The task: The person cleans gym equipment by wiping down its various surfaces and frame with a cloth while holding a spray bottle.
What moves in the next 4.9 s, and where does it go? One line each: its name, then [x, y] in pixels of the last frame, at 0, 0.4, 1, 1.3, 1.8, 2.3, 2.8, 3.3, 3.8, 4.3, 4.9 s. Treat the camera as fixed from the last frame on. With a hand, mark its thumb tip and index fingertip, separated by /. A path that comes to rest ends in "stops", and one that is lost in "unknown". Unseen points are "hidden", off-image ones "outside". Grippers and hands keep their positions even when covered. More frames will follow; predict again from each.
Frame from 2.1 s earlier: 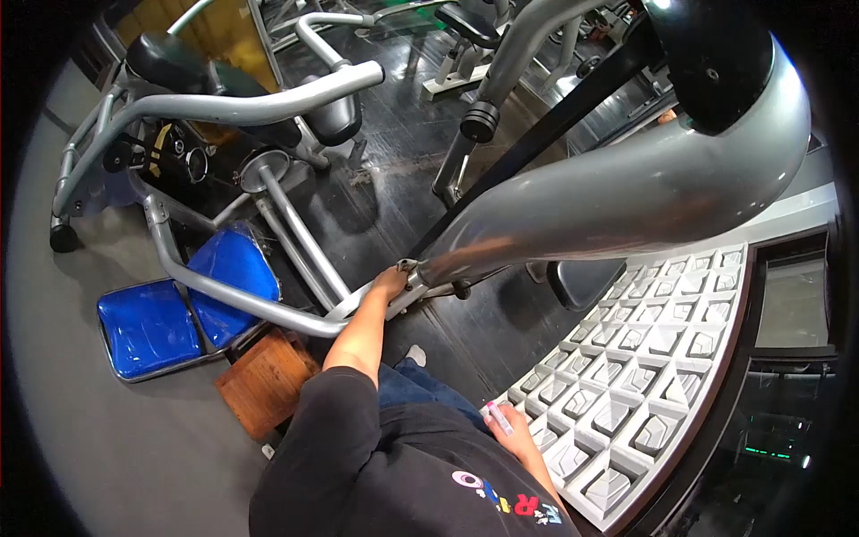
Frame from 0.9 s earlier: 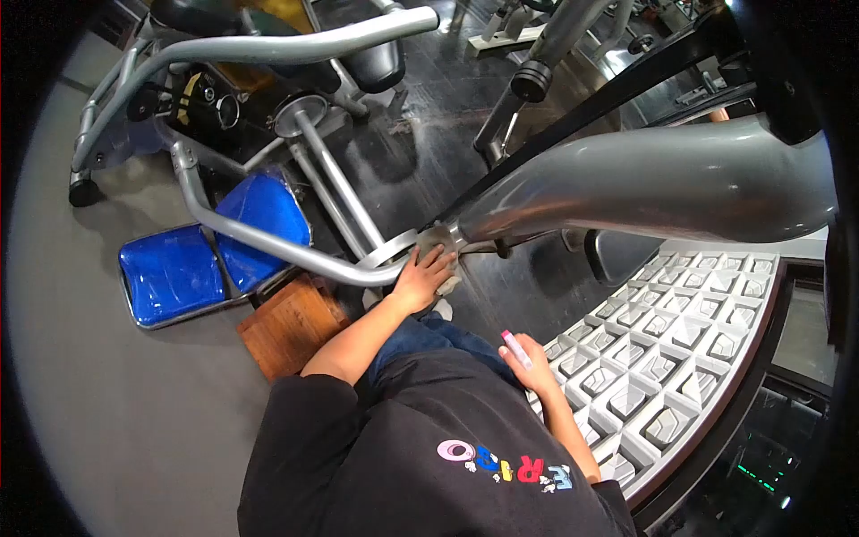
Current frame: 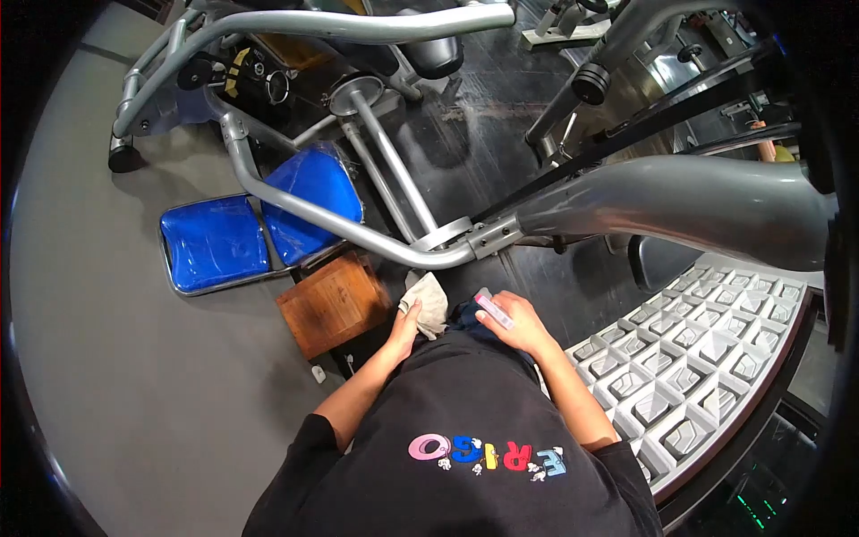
beige cleaning cloth: [427, 303] [367, 292] [336, 267] [348, 231] [394, 227] [444, 243] [376, 228] [464, 333] [433, 306] [411, 271] [317, 226]
small pink spray bottle: [494, 311] [448, 300] [412, 288] [429, 297] [466, 344] [497, 370] [514, 382] [499, 361] [492, 371] [494, 377] [471, 357]
left hand: [417, 299]/[422, 291] [354, 286]/[365, 283] [329, 264]/[334, 260] [358, 253]/[364, 227] [399, 237]/[399, 232] [447, 247]/[438, 245] [384, 245]/[389, 230] [463, 322]/[463, 316] [423, 288]/[438, 297] [386, 253]/[410, 244] [300, 222]/[316, 214]
right hand: [480, 315]/[493, 314] [434, 300]/[454, 304] [397, 289]/[418, 293] [413, 297]/[429, 302] [452, 340]/[464, 346] [484, 366]/[493, 373] [502, 379]/[510, 383] [484, 361]/[495, 363] [478, 370]/[488, 372] [481, 375]/[491, 376] [456, 356]/[467, 355]

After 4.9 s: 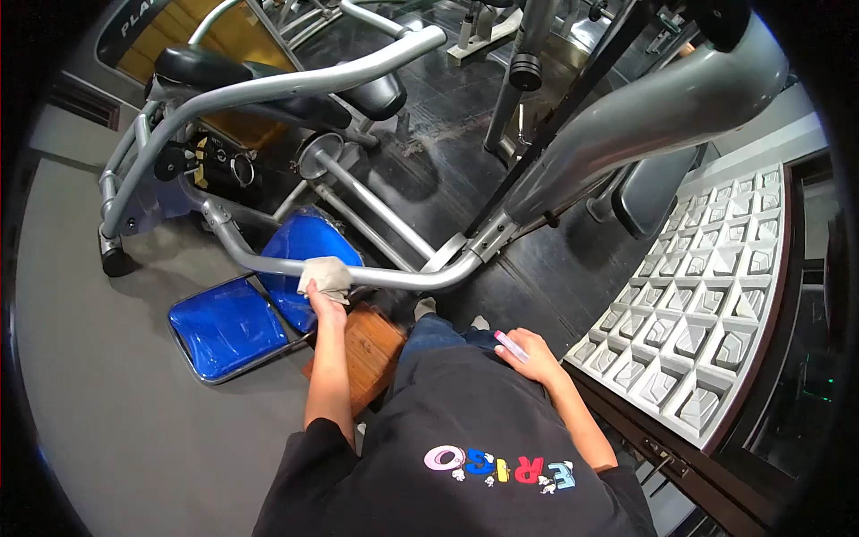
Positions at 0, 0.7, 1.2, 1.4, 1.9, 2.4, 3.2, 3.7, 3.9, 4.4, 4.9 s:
beige cleaning cloth: [326, 278] [331, 282] [329, 283] [306, 279] [304, 256] [400, 267] [381, 299] [457, 237] [464, 232] [393, 326] [444, 294]
small pink spray bottle: [511, 346] [458, 314] [451, 320] [444, 314] [433, 301] [471, 319] [503, 340] [539, 349] [544, 351] [529, 351] [505, 343]
left hand: [310, 278]/[322, 268] [323, 287]/[331, 276] [299, 283]/[316, 266] [282, 277]/[297, 263] [305, 261]/[303, 255] [421, 275]/[422, 267] [392, 314]/[399, 295] [457, 244]/[458, 239] [471, 259]/[480, 238] [404, 336]/[399, 320] [421, 289]/[441, 282]
right hand: [498, 350]/[507, 346] [447, 317]/[461, 318] [440, 323]/[454, 322] [432, 319]/[446, 316] [421, 309]/[435, 305] [457, 322]/[468, 320] [491, 344]/[500, 341] [528, 351]/[534, 349] [533, 354]/[539, 352] [518, 355]/[525, 353] [493, 348]/[503, 345]

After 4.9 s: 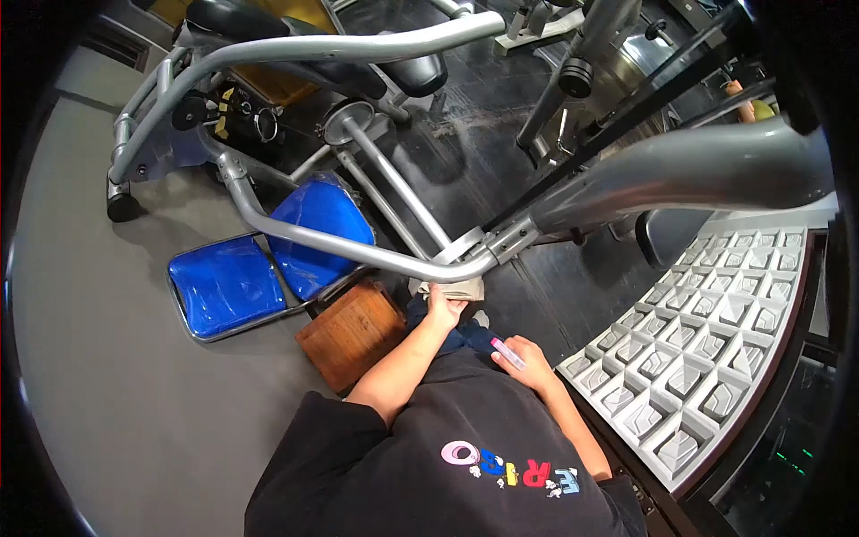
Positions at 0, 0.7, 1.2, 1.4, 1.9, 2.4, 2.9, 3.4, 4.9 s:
beige cleaning cloth: [454, 289] [336, 266] [403, 287] [369, 275] [380, 241] [421, 243] [374, 240] [437, 260] [424, 329]
small pink spray bottle: [507, 353] [478, 329] [506, 346] [513, 342] [491, 304] [479, 297] [471, 286] [467, 290] [520, 313]
left hand: [431, 279]/[452, 275] [314, 258]/[337, 243] [382, 274]/[400, 272] [350, 261]/[363, 256] [397, 250]/[388, 249] [417, 256]/[410, 256] [374, 249]/[379, 245] [425, 268]/[434, 256] [388, 307]/[433, 287]
right hand: [495, 356]/[505, 355] [464, 334]/[477, 333] [491, 349]/[502, 347] [497, 345]/[509, 344] [477, 306]/[490, 310] [464, 297]/[475, 303] [456, 286]/[469, 293] [453, 289]/[466, 298] [507, 320]/[520, 319]

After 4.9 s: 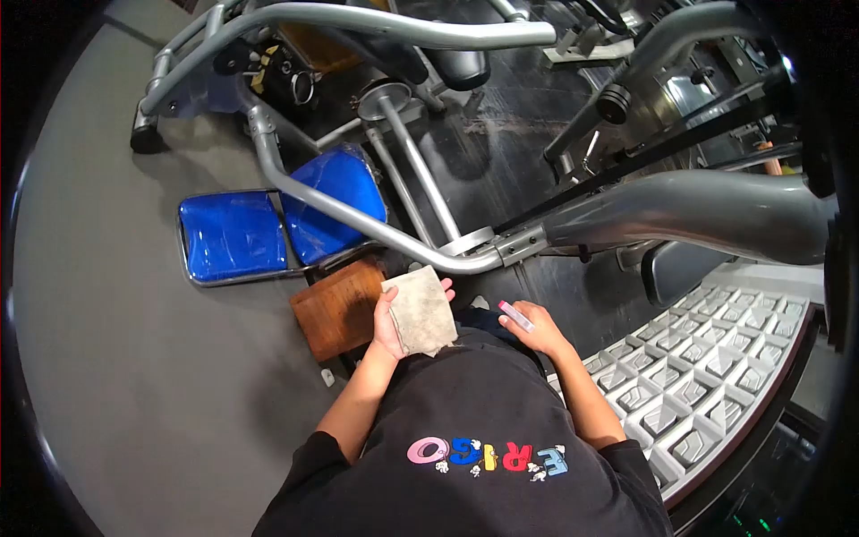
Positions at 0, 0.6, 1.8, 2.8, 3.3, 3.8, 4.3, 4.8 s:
beige cleaning cloth: [420, 310] [371, 304] [409, 234] [442, 281] [386, 258] [425, 277] [334, 248] [344, 275]
small pink spray bottle: [515, 315] [455, 283] [479, 320] [510, 331] [507, 331] [485, 316] [447, 286] [410, 261]
left hand: [389, 282]/[436, 272] [358, 293]/[373, 285] [434, 253]/[435, 247] [443, 290]/[444, 279] [366, 242]/[382, 227] [399, 255]/[418, 251] [313, 243]/[332, 238] [327, 268]/[343, 268]
right hand: [501, 319]/[514, 321] [441, 288]/[455, 287] [465, 322]/[478, 323] [497, 336]/[509, 332] [495, 336]/[507, 332] [471, 322]/[485, 319] [432, 292]/[446, 291] [398, 266]/[413, 265]

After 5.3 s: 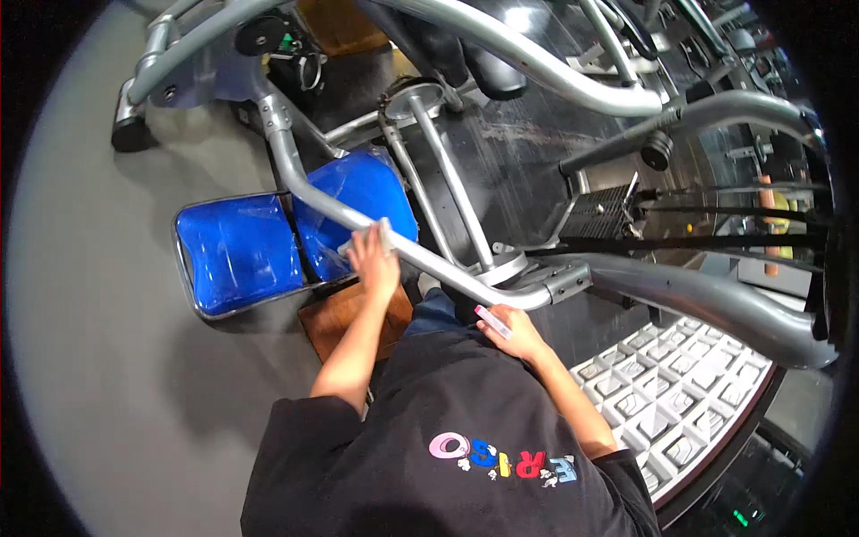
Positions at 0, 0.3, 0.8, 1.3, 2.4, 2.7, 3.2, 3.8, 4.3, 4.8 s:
beige cleaning cloth: [376, 236] [429, 251] [419, 246] [376, 221] [403, 218] [435, 247] [376, 208] [406, 231] [451, 260] [314, 236]
small pink spray bottle: [493, 321] [505, 335] [527, 334] [530, 332] [520, 333] [528, 343] [533, 334] [509, 313] [511, 321] [548, 333]
left hand: [392, 253]/[381, 229] [459, 275]/[461, 263] [449, 269]/[448, 262] [400, 237]/[400, 234] [398, 228]/[399, 223] [463, 270]/[458, 265] [378, 215]/[374, 213] [411, 239]/[410, 242] [468, 290]/[476, 277] [338, 231]/[321, 220]
right hand: [481, 325]/[492, 323] [493, 337]/[503, 336] [516, 335]/[524, 335] [519, 334]/[527, 333] [506, 336]/[516, 334] [515, 343]/[524, 343] [519, 334]/[530, 335] [494, 318]/[504, 313] [497, 326]/[507, 323] [536, 337]/[545, 333]

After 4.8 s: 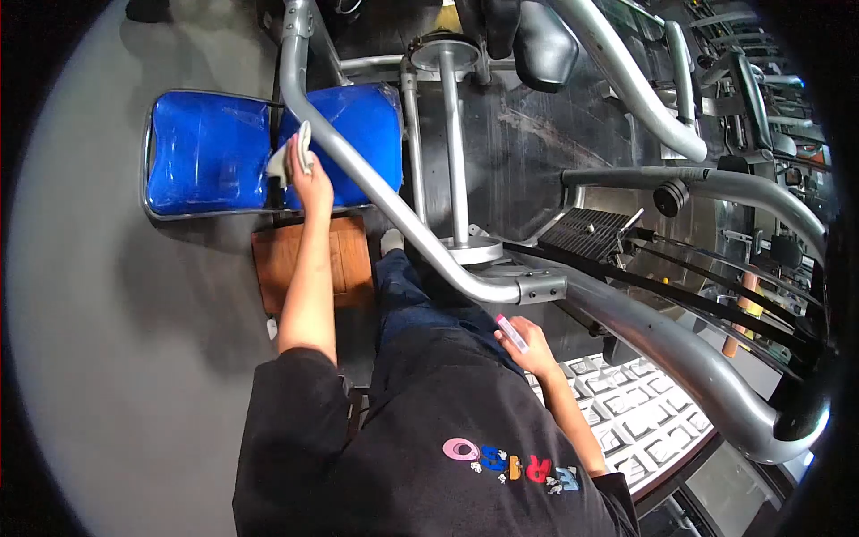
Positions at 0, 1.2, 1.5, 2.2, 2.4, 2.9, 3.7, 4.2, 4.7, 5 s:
beige cleaning cloth: [291, 152] [360, 261] [328, 228] [294, 171] [290, 160] [271, 127] [352, 136] [404, 182] [325, 115] [424, 213]
small pink spray bottle: [511, 334] [487, 293] [450, 253] [394, 197] [383, 194] [375, 177] [477, 256] [471, 256] [480, 264] [472, 270]
left hand: [320, 154]/[306, 137] [325, 261]/[348, 239] [307, 219]/[325, 209] [281, 159]/[291, 158] [278, 149]/[287, 149] [266, 117]/[273, 116] [359, 151]/[357, 154] [412, 206]/[420, 207] [351, 134]/[348, 137] [430, 232]/[425, 231]
right hand: [498, 335]/[507, 334] [475, 302]/[483, 292] [433, 259]/[448, 257] [383, 204]/[396, 200] [373, 200]/[387, 197] [362, 182]/[378, 180] [461, 256]/[473, 255] [457, 256]/[467, 252] [466, 265]/[475, 258] [456, 268]/[468, 261]

